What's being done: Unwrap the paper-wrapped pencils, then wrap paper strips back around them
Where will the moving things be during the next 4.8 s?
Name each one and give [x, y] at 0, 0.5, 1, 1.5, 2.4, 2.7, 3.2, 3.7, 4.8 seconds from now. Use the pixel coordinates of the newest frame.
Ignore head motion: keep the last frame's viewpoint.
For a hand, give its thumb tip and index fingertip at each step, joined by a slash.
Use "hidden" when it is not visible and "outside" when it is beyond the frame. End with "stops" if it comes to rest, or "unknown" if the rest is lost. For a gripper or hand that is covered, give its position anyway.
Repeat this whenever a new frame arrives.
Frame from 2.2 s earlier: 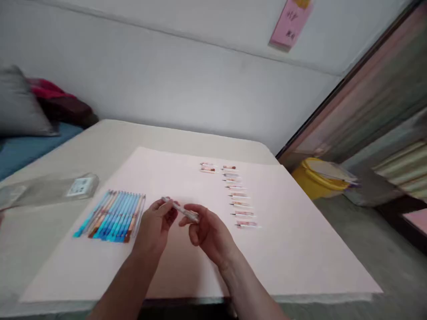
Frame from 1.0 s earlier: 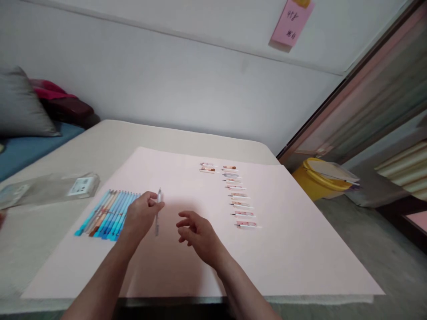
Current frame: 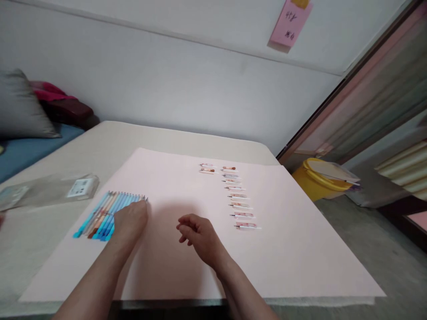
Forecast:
grey-white pen: [145, 204] [138, 217] stops
cream pen front barrel: hidden hidden hidden [202, 184] [175, 207] [174, 207] [164, 203] [163, 202] [169, 201]
thin white pen refill: hidden hidden hidden hidden hidden [203, 177] [188, 197] [178, 211] [183, 209]
left hand: [141, 210]/[143, 213] [188, 213]/[186, 218] [179, 201]/[178, 207] [180, 203]/[178, 204] [169, 200]/[170, 199] [169, 201]/[170, 199] [162, 199]/[162, 199] [159, 197]/[160, 199] [176, 200]/[179, 204]
right hand: [181, 227]/[177, 223] [192, 215]/[189, 212] [205, 180]/[207, 172] [208, 186]/[207, 187] [214, 178]/[213, 173] [210, 181]/[209, 181] [196, 205]/[196, 210] [191, 217]/[188, 221] [189, 212]/[186, 213]

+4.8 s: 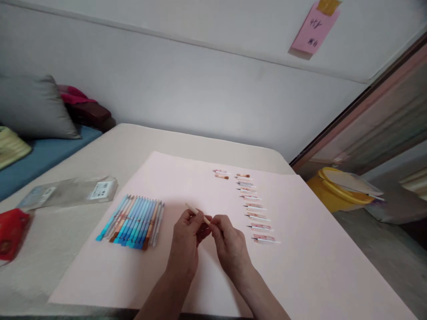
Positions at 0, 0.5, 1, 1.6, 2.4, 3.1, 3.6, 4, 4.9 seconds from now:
cream pen front barrel: [194, 212] [186, 209] [191, 209] [184, 207] [193, 209] [183, 207] [180, 207] [169, 207] [167, 204]
thin white pen refill: [207, 221] [204, 220] [207, 222] [207, 221] [208, 222] [201, 216] [198, 213] [189, 208] [187, 206]
peach pen rear barrel with brown cap: [222, 177] [222, 177] [222, 177] [222, 177] [222, 177] [218, 176] [217, 186] [210, 211] [214, 213]
left hand: [201, 211]/[204, 215] [194, 208]/[194, 211] [199, 210]/[199, 213] [192, 207]/[193, 208] [203, 213]/[203, 216] [189, 209]/[187, 207] [186, 208]/[184, 207] [176, 208]/[174, 207] [174, 205]/[173, 204]
right hand: [213, 225]/[210, 225] [213, 221]/[217, 235] [212, 223]/[213, 234] [215, 224]/[216, 235] [212, 221]/[215, 226] [222, 181]/[222, 177] [223, 188]/[223, 190] [221, 217]/[216, 220] [223, 178]/[223, 180]

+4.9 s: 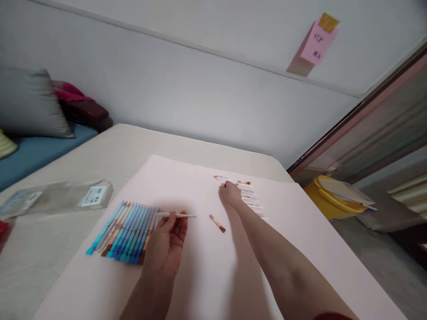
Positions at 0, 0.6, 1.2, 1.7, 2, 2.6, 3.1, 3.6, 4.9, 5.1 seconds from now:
cream pen front barrel: [168, 214] [170, 214] [169, 215] [170, 214] [169, 214] [168, 214] [174, 213] [185, 217] [196, 217] [192, 218]
thin white pen refill: [190, 216] [192, 216] [191, 216] [192, 217] [191, 216] [190, 217] [200, 223] [204, 231] hidden hidden
peach pen rear barrel with brown cap: [218, 223] [218, 223] [216, 222] [215, 222] [214, 221] [221, 221] [216, 233] [216, 239] [220, 243] [217, 246]
left hand: [176, 215]/[175, 214] [177, 215]/[176, 214] [177, 215]/[176, 214] [178, 215]/[176, 214] [177, 215]/[175, 213] [175, 214]/[173, 213] [186, 216]/[183, 213] [197, 220]/[195, 219] [206, 224]/[208, 225] [204, 221]/[206, 225]
right hand: [225, 184]/[225, 187] [216, 203]/[214, 204] [214, 215]/[209, 216] [214, 218]/[212, 219] [216, 223]/[217, 219] [221, 226]/[218, 226] [219, 238]/[215, 238] [222, 243]/[216, 242] [217, 244]/[216, 256] [215, 246]/[214, 258]

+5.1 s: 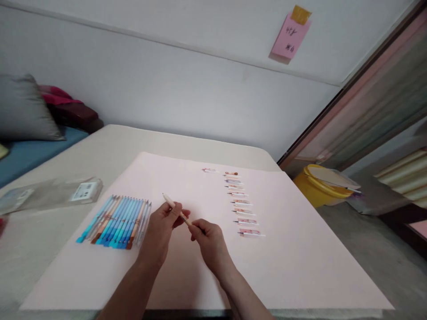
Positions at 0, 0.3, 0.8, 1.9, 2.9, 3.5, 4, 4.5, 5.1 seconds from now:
left hand: [180, 204]/[183, 209] [178, 205]/[179, 207] [178, 205]/[179, 204] [179, 204]/[176, 202] [177, 205]/[174, 200] [177, 206]/[173, 198] [174, 206]/[171, 201] stops
right hand: [192, 226]/[191, 237] [191, 226]/[190, 239] [192, 227]/[190, 238] [191, 228]/[190, 240] [190, 229]/[190, 243] [188, 228]/[184, 237] [198, 218]/[189, 227] [191, 242]/[187, 216] [198, 239]/[191, 220]

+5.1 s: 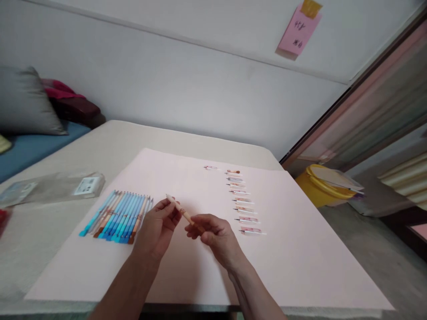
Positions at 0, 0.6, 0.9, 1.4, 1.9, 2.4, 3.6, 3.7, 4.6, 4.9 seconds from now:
cream pen front barrel: [174, 203] [207, 219] [207, 226] [212, 225] [211, 212] [210, 211] [209, 210] [209, 209] [205, 213] [205, 213]
peach pen rear barrel with brown cap: [191, 221] [223, 220] [224, 222] [226, 222] [242, 212] [230, 213] [227, 213] [227, 213] [234, 212] [234, 213]
left hand: [175, 202]/[173, 199] [169, 207]/[165, 207] [174, 210]/[173, 211] [174, 210]/[172, 210] [179, 208]/[178, 207] [197, 215]/[201, 213] [198, 215]/[201, 212] [198, 215]/[200, 212] [191, 215]/[196, 215] [191, 215]/[195, 215]
right hand: [201, 236]/[194, 217] [210, 217]/[205, 222] [211, 224]/[208, 228] [217, 222]/[213, 227] [228, 207]/[223, 208] [229, 206]/[227, 209] [225, 203]/[223, 208] [226, 203]/[224, 208] [224, 206]/[219, 209] [223, 207]/[219, 209]

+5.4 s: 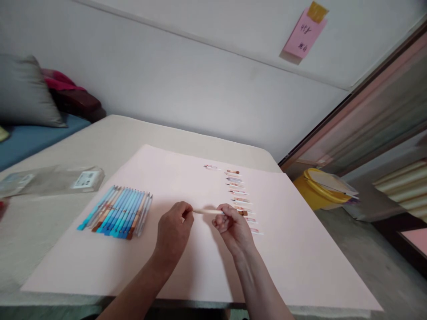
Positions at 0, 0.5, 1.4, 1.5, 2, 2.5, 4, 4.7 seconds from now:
cream pen front barrel: [204, 212] [205, 210] [186, 199] [181, 197] [167, 202] [154, 206] stops
peach pen rear barrel with brown cap: [234, 213] [235, 212] [178, 235] [175, 235] [159, 232] [145, 230] stops
left hand: [188, 212]/[192, 214] [188, 209]/[190, 213] [188, 207]/[188, 212] [180, 206]/[179, 208] [154, 206]/[157, 205] [169, 218]/[175, 217] [188, 220]/[188, 216] [187, 219]/[190, 214]
right hand: [223, 208]/[222, 209] [223, 207]/[221, 208] [197, 231]/[183, 217] [198, 230]/[185, 217] [199, 226]/[189, 220] [198, 228]/[190, 228] [208, 210]/[204, 212] [214, 170]/[214, 171]

